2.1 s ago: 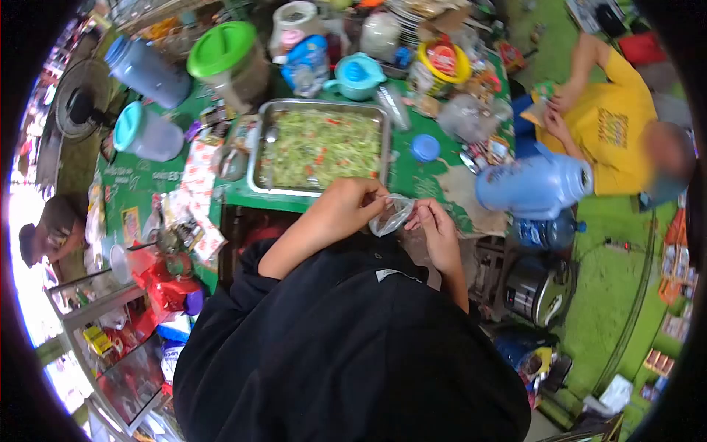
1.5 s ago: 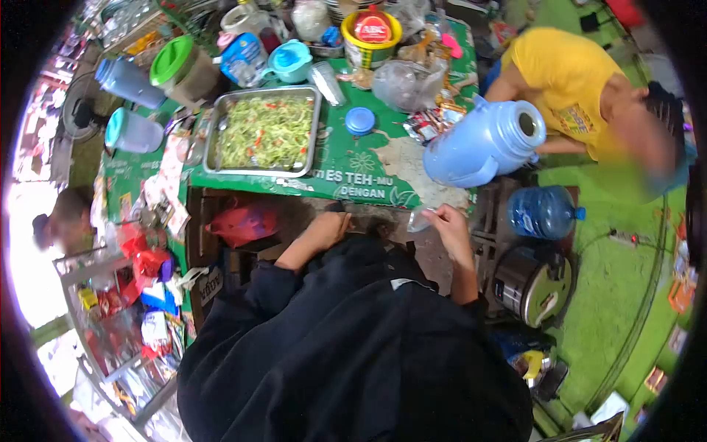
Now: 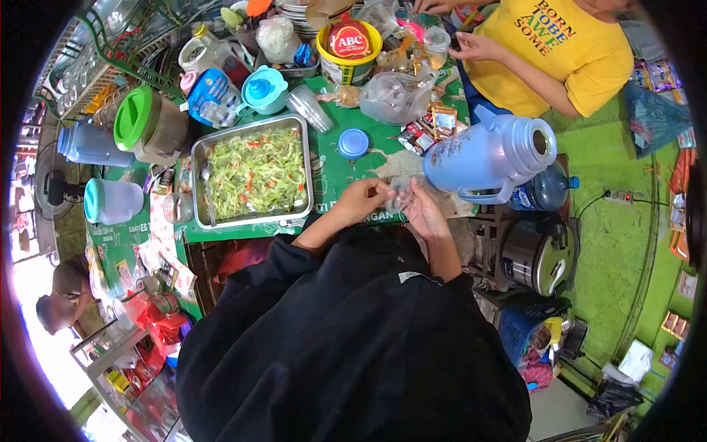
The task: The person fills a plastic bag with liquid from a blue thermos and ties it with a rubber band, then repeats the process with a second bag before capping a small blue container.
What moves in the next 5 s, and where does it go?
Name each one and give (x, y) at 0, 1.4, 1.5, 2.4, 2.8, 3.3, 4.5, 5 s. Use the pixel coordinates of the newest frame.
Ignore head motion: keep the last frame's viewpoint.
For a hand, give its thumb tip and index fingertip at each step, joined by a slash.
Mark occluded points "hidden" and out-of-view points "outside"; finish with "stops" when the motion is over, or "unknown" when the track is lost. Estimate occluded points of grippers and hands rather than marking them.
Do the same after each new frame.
small clear plastic bag: (398, 196) (390, 179) stops
blue floral thermos: (488, 156) (489, 155) (488, 153) (436, 233) stops
left hand: (391, 196)/(387, 194) (377, 183)/(385, 168) (376, 182)/(382, 168) (374, 189)/(387, 165) (374, 190)/(390, 165) stops
right hand: (416, 182)/(407, 187) (494, 199)/(470, 194) (512, 199)/(485, 195) (466, 249)/(464, 273) (453, 244)/(453, 265) (446, 236)/(450, 255) (447, 236)/(455, 259) (446, 235)/(455, 259)

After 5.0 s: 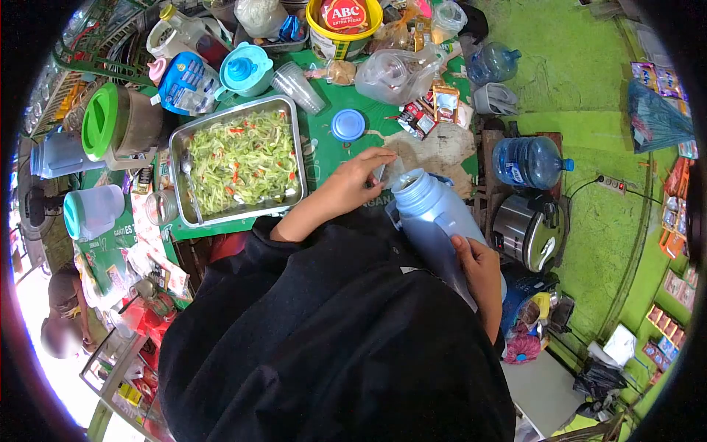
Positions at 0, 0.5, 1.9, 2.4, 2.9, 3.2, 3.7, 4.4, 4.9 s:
small clear plastic bag: (391, 171) (387, 168) (385, 168) (377, 179) (379, 181) (380, 172) (373, 176) (378, 199) (360, 192)
blue floral thermos: (440, 224) (437, 221) (495, 161) stops
left hand: (380, 186)/(397, 158) (376, 182)/(391, 155) (367, 179)/(385, 155) (370, 189)/(380, 168) (370, 169)/(371, 178) (369, 167)/(365, 160) (366, 168)/(369, 152) (369, 213)/(376, 202) (349, 207)/(348, 212)
right hand: (454, 237)/(460, 257) (460, 236)/(462, 258) (419, 194)/(416, 190) (388, 175)/(389, 178) (392, 178)/(394, 181) (394, 167)/(401, 170) (379, 173)/(377, 158) (388, 205)/(392, 199) (350, 149)/(351, 145)

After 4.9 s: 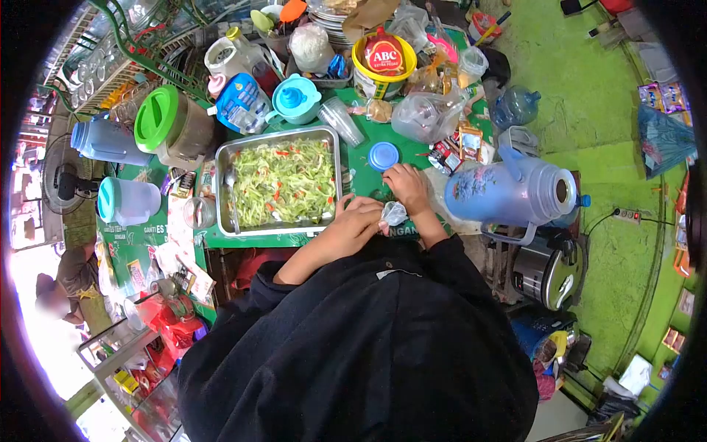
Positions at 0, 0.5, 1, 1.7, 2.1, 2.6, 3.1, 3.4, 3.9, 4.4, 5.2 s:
small clear plastic bag: (393, 214) (391, 187) (403, 198) (413, 209) (422, 224) (432, 245) (508, 165) (474, 225) (471, 265) (475, 190) (442, 148)
thin rubber band: hidden (403, 198) (435, 201) (439, 207) (425, 204) (433, 199) hidden hidden hidden hidden hidden
left hand: (383, 226)/(381, 231) (388, 201)/(395, 202) (401, 208)/(410, 210) (412, 224)/(422, 219) (416, 238)/(425, 237) (421, 253)/(428, 247) (498, 171)/(489, 169) (481, 222)/(479, 213) (486, 264)/(485, 250) (457, 194)/(457, 188) (441, 157)/(441, 151)
right hand: (384, 180)/(386, 176) (405, 197)/(405, 197) (452, 193)/(449, 195) (460, 208)/(454, 204) (429, 207)/(425, 201) (436, 183)/(432, 181) (406, 217)/(413, 200) (449, 176)/(458, 151) (434, 181)/(440, 163) (403, 214)/(421, 180) (464, 181)/(447, 163)

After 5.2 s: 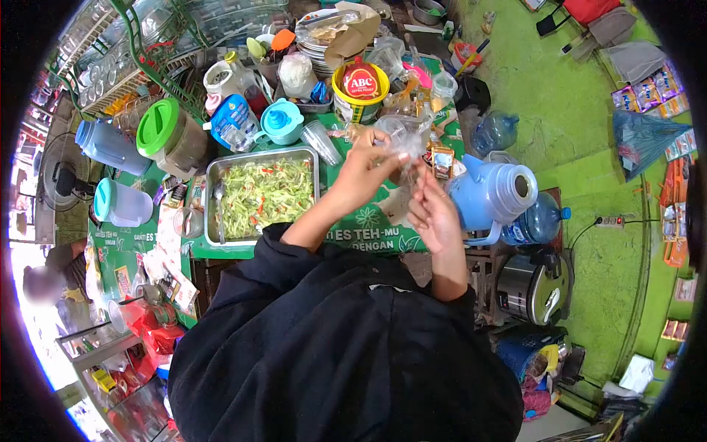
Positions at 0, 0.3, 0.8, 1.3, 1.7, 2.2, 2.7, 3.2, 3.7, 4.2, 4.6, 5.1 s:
small clear plastic bag: (403, 155) (398, 197) (382, 216) (373, 219) (374, 217) (376, 218) (375, 215) (376, 215) (372, 212) stops
left hand: (402, 162)/(402, 158) (401, 200)/(397, 189) (365, 213)/(373, 201) (371, 221)/(371, 213) (368, 213)/(365, 212) (367, 214)/(369, 213) (368, 216)/(369, 213) (369, 218)/(367, 215) (368, 221)/(370, 204) (365, 214)/(364, 209) (366, 214)/(364, 211) (365, 213)/(368, 200)
right hand: (424, 183)/(409, 169) (392, 205)/(387, 204) (378, 219)/(385, 218) (373, 224)/(378, 215) (378, 226)/(383, 224) (387, 216)/(390, 228) (385, 217)/(377, 213) (374, 218)/(379, 213) (371, 213)/(374, 209) (378, 211)/(382, 210) (398, 211)/(385, 218) (370, 212)/(374, 208)

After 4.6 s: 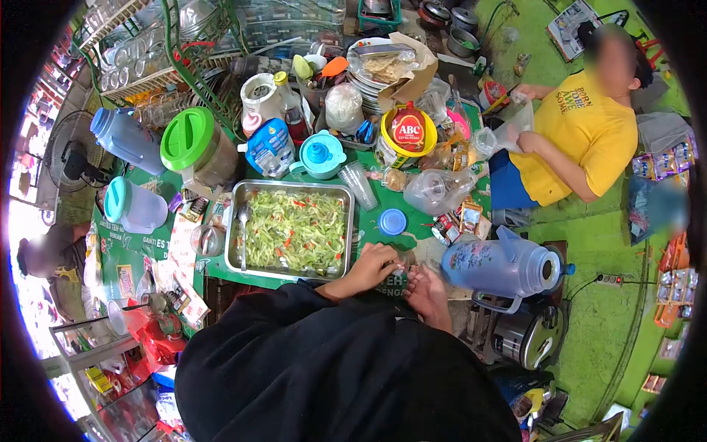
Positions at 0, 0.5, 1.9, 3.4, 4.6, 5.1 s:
small clear plastic bag: (403, 265) (401, 264) (406, 263) (405, 250) (422, 241) (422, 241)
left hand: (397, 267)/(396, 264) (396, 265)/(401, 254) (395, 256)/(401, 250) (393, 249)/(404, 239) (348, 346)/(349, 328) (188, 290)/(189, 291)
right hand: (426, 265)/(413, 271) (401, 265)/(405, 261) (425, 251)/(414, 254) (405, 257)/(408, 253) (425, 294)/(424, 285) (358, 306)/(354, 300)

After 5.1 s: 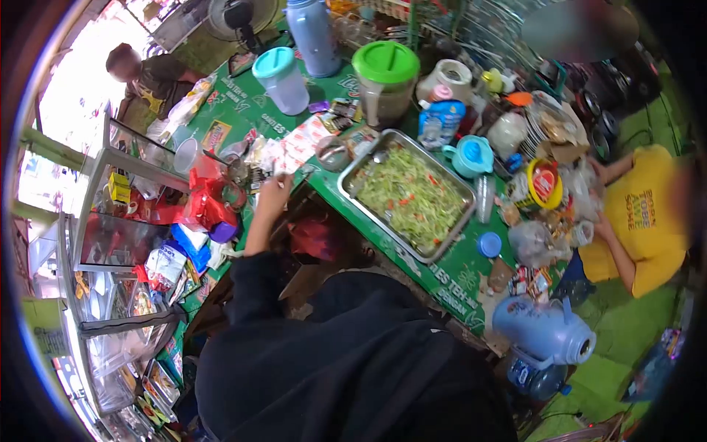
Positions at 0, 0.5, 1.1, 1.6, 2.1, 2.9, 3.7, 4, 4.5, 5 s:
blue floral thermos: (542, 329) (542, 329) (542, 329) (542, 329) (542, 329) (542, 329) (542, 329) (545, 332) (529, 348) (476, 346)
small clear plastic bag: hidden hidden hidden (247, 116) (439, 263) (484, 309) (477, 283) (477, 282) (481, 288) (483, 292)
left hand: (290, 177)/(287, 179) (253, 137)/(250, 140) (222, 156)/(223, 153) (241, 110)/(235, 115) (440, 254)/(430, 257) (475, 311)/(487, 296) (472, 281)/(476, 278) (475, 281)/(479, 274) (475, 286)/(488, 282) (473, 288)/(490, 287)
right hand: (426, 291)/(425, 285) (408, 274)/(408, 271) (404, 281)/(406, 278) (416, 302)/(419, 301) (443, 271)/(455, 265) (493, 313)/(495, 314) (505, 324)/(510, 332) (529, 359)/(519, 348) (539, 382)/(522, 381) (478, 366)/(470, 365)

